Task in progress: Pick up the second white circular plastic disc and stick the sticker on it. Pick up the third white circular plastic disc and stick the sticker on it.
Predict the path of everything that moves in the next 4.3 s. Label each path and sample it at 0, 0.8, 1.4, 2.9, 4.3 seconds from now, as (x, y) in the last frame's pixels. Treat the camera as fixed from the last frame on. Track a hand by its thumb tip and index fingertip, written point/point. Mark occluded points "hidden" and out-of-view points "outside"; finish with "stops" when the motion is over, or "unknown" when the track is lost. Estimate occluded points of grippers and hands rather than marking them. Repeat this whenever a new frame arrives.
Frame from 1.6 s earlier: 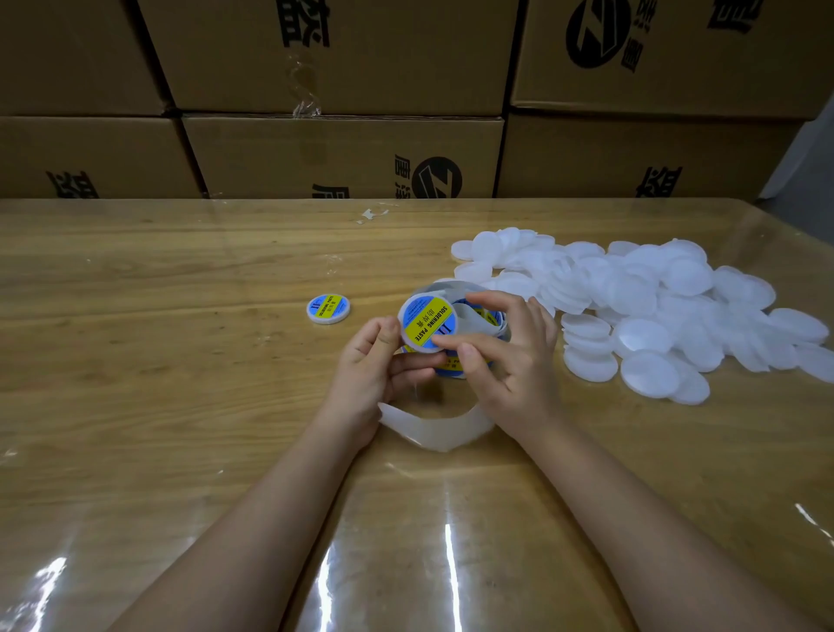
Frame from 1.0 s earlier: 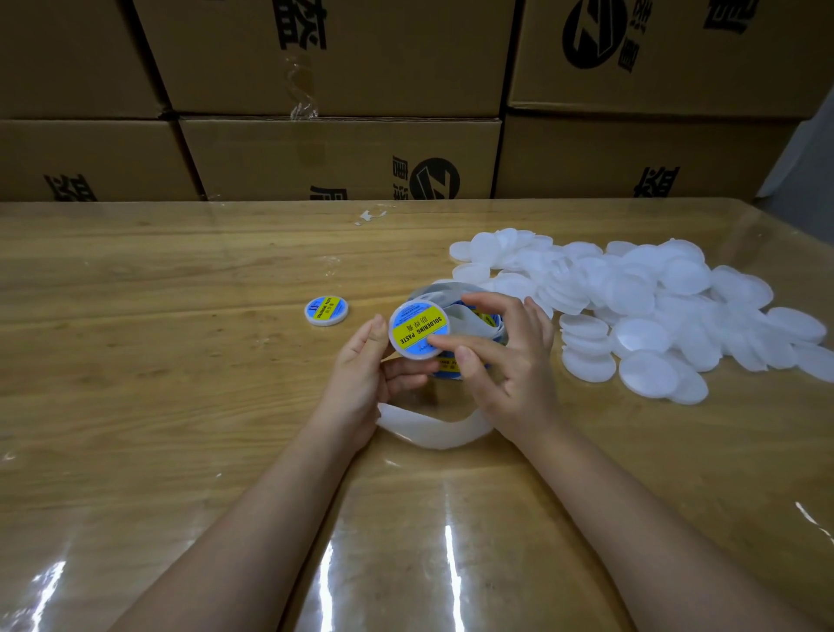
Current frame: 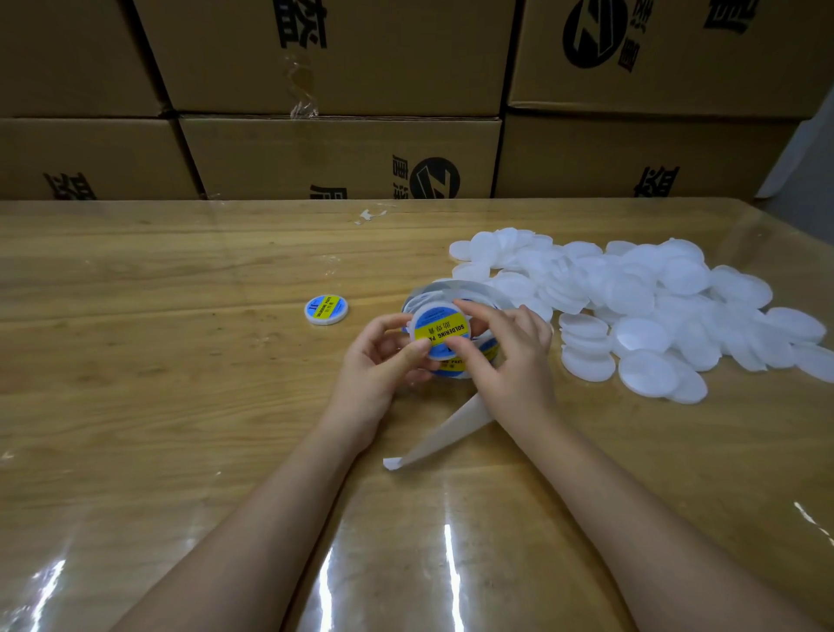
white plastic disc: (439, 330) (424, 353) (431, 333) (428, 326) (327, 312)
white plastic disc: (584, 326) (584, 326) (584, 326) (584, 326) (551, 329)
left hand: (427, 344)/(421, 321) (405, 325)/(426, 331) (420, 337)/(412, 321) (412, 331)/(418, 311) (428, 333)/(431, 360)
right hand: (447, 335)/(455, 300) (427, 351)/(434, 319) (432, 350)/(449, 306) (458, 333)/(460, 316) (539, 334)/(542, 317)

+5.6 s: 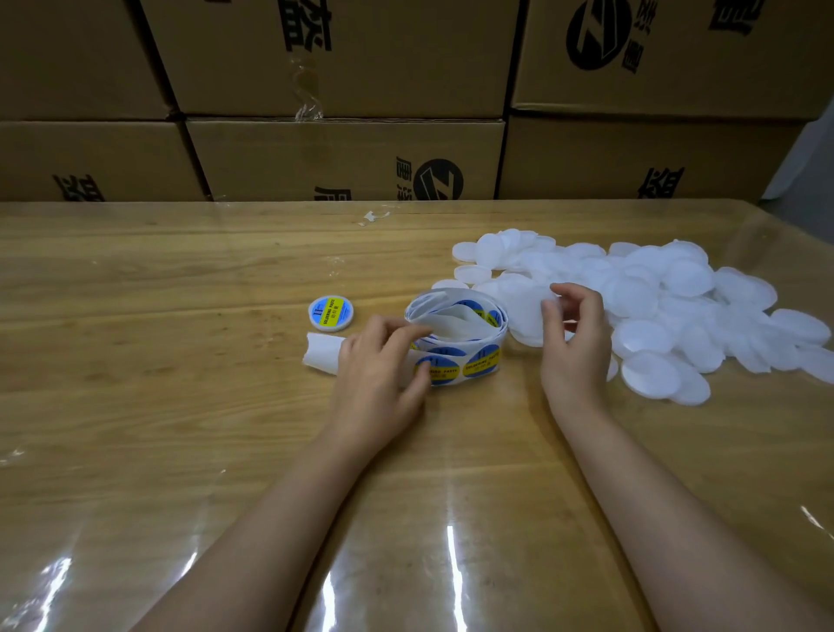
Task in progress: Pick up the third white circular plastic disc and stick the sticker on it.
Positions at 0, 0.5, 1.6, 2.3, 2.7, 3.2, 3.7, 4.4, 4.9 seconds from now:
white plastic disc: (564, 313) (429, 358) (383, 335) (405, 346) (404, 347) (395, 343) (399, 346) stops
roll of blue and yellow stickers: (456, 335) (456, 330) (449, 333) (439, 329) stops
round blue and yellow sticker: hidden hidden (408, 392) (392, 411) (391, 420) (400, 405) (399, 397) (397, 406) (390, 417)
left hand: (424, 363)/(428, 333) (430, 345)/(430, 342) (371, 314)/(377, 340) (398, 329)/(401, 348) (399, 328)/(404, 349) (382, 322)/(379, 350) (390, 326)/(380, 355) (393, 325)/(400, 343) (397, 326)/(400, 346)
right hand: (550, 301)/(550, 287) (454, 339)/(443, 321) (422, 381)/(424, 371) (406, 385)/(403, 380) (408, 391)/(387, 397) (421, 389)/(391, 388) (419, 388)/(399, 387) (409, 381)/(407, 379) (400, 390)/(395, 393)

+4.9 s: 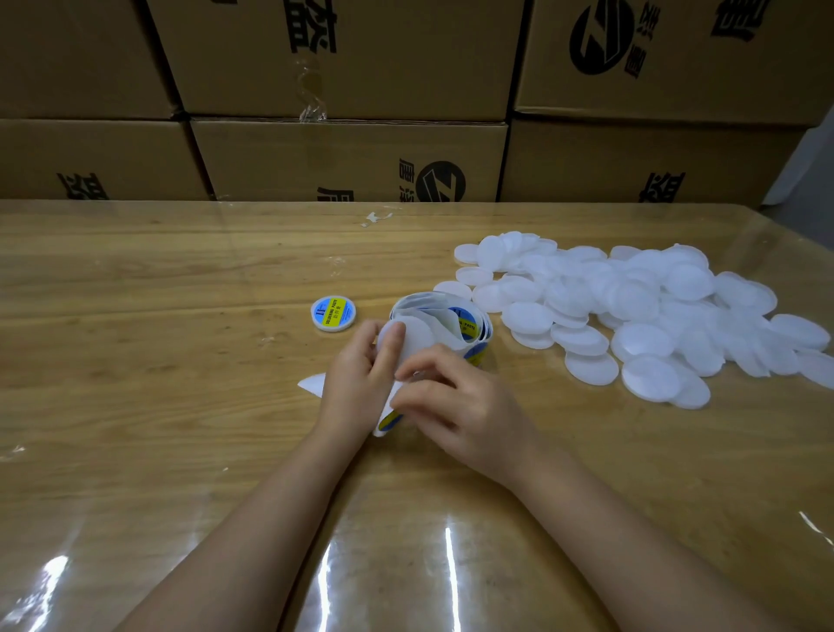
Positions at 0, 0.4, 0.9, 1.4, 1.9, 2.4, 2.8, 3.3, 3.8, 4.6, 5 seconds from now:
white plastic disc: (405, 343) (392, 321) (433, 323) (444, 329) (447, 331) (448, 336) (446, 331) (438, 335) (445, 332) (430, 341) (414, 353)
round blue and yellow sticker: (392, 417) (438, 332) (454, 331) (450, 332) (450, 334) (452, 337) (447, 333) (438, 335) (445, 332) (430, 341) (414, 353)
left hand: (400, 326)/(403, 346) (380, 328)/(389, 332) (423, 342)/(425, 334) (429, 347)/(434, 336) (434, 348)/(437, 335) (436, 352)/(442, 342) (431, 343)/(439, 337) (410, 332)/(429, 338) (439, 350)/(440, 330) (417, 331)/(419, 347) (415, 335)/(416, 350)
right hand: (402, 390)/(397, 393) (460, 330)/(458, 329) (474, 322)/(475, 318) (469, 322)/(470, 318) (469, 323)/(470, 319) (464, 328)/(467, 324) (460, 326)/(480, 308) (433, 344)/(446, 303) (465, 327)/(456, 309) (443, 337)/(442, 308) (422, 357)/(429, 335)

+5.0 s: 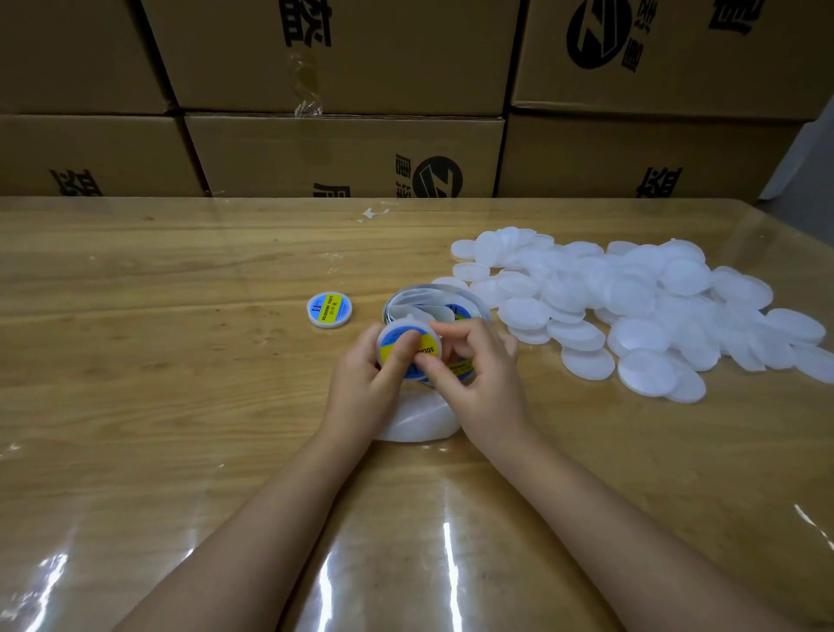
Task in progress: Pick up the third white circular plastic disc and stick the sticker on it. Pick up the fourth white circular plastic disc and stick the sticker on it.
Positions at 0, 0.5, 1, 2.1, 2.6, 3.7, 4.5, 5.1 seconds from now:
white plastic disc: (409, 349) (417, 354) (422, 360) (428, 358) (423, 328) (420, 323) (331, 323) (332, 318)
round blue and yellow sticker: (409, 349) (418, 354) (423, 360) (430, 360) (422, 330) (420, 324) (331, 324) (332, 319)
left hand: (410, 331)/(412, 345) (402, 325)/(412, 354) (404, 331)/(407, 365) (414, 343)/(422, 355) (430, 347)/(415, 299) (396, 327)/(399, 316) (320, 335)/(303, 308) (334, 348)/(328, 329)
right hand: (417, 353)/(425, 331) (432, 339)/(429, 333) (422, 347)/(437, 346) (455, 328)/(444, 338) (441, 332)/(440, 304) (462, 324)/(453, 285) (545, 319)/(527, 307) (542, 320)/(523, 311)

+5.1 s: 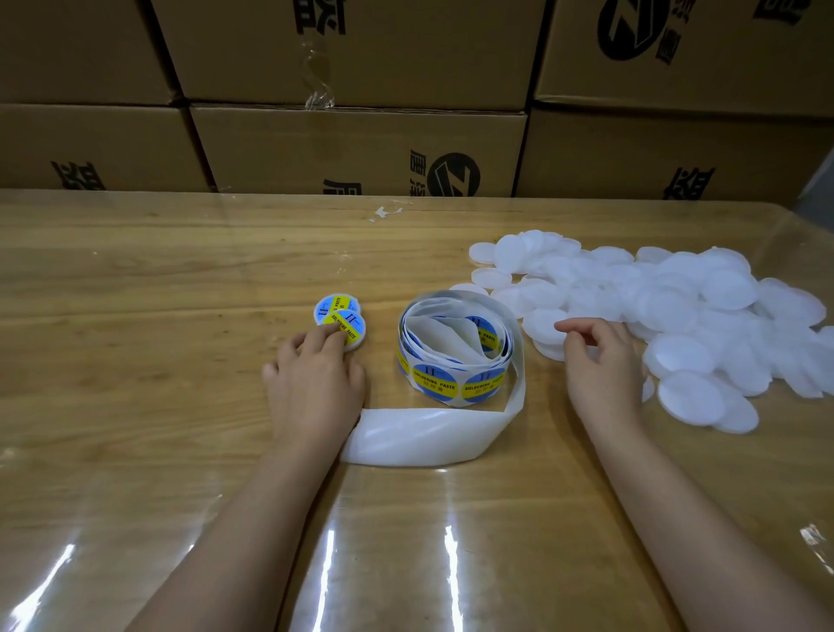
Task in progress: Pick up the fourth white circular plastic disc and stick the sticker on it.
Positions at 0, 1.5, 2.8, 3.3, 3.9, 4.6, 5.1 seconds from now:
white plastic disc: hidden (584, 335) (474, 387) (473, 409) (425, 363) (408, 358) (416, 355)
roll of blue and yellow stickers: (456, 348) (456, 348) (456, 348) (454, 340) (476, 337) (464, 339) (469, 339)
round blue and yellow sticker: hidden hidden hidden hidden (469, 380) (436, 398) (427, 414)
left hand: (344, 360)/(338, 339) (353, 317)/(375, 319) (460, 400)/(463, 381) (466, 378)/(454, 391) (404, 334)/(409, 349) (379, 331)/(385, 354) (397, 327)/(402, 351)
right hand: (573, 336)/(553, 325) (590, 346)/(582, 317) (506, 350)/(485, 348) (542, 369)/(494, 330) (483, 368)/(486, 369) (462, 380)/(465, 379) (448, 390)/(444, 378)

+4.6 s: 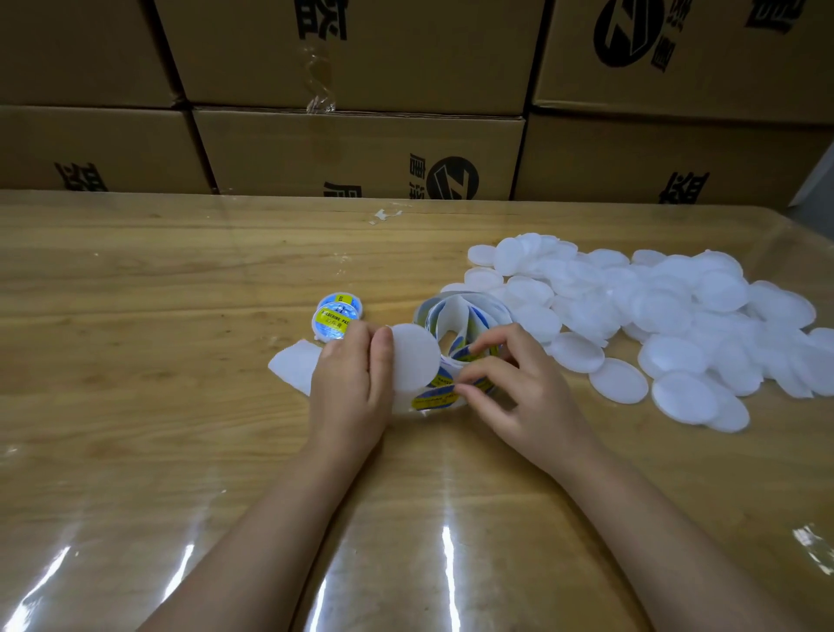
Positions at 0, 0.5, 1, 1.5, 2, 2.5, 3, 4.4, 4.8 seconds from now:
white plastic disc: (408, 357) (416, 354) (427, 369) (421, 365) (414, 335) (443, 336) (456, 345) (451, 344) (440, 332)
round blue and yellow sticker: (435, 396) (427, 412) (409, 436) (416, 433) (483, 324) (471, 335) (463, 342) (455, 344) (441, 332)
left hand: (379, 331)/(386, 353) (397, 327)/(402, 350) (419, 337)/(411, 365) (407, 335)/(407, 362) (385, 334)/(397, 347) (427, 348)/(429, 350) (438, 357)/(444, 351) (432, 356)/(439, 351) (414, 341)/(431, 341)
right hand: (461, 379)/(463, 378) (446, 389)/(443, 377) (427, 403)/(423, 394) (431, 405)/(418, 405) (508, 334)/(512, 328) (493, 340)/(497, 330) (485, 343)/(487, 338) (490, 348)/(468, 335) (510, 341)/(491, 308)

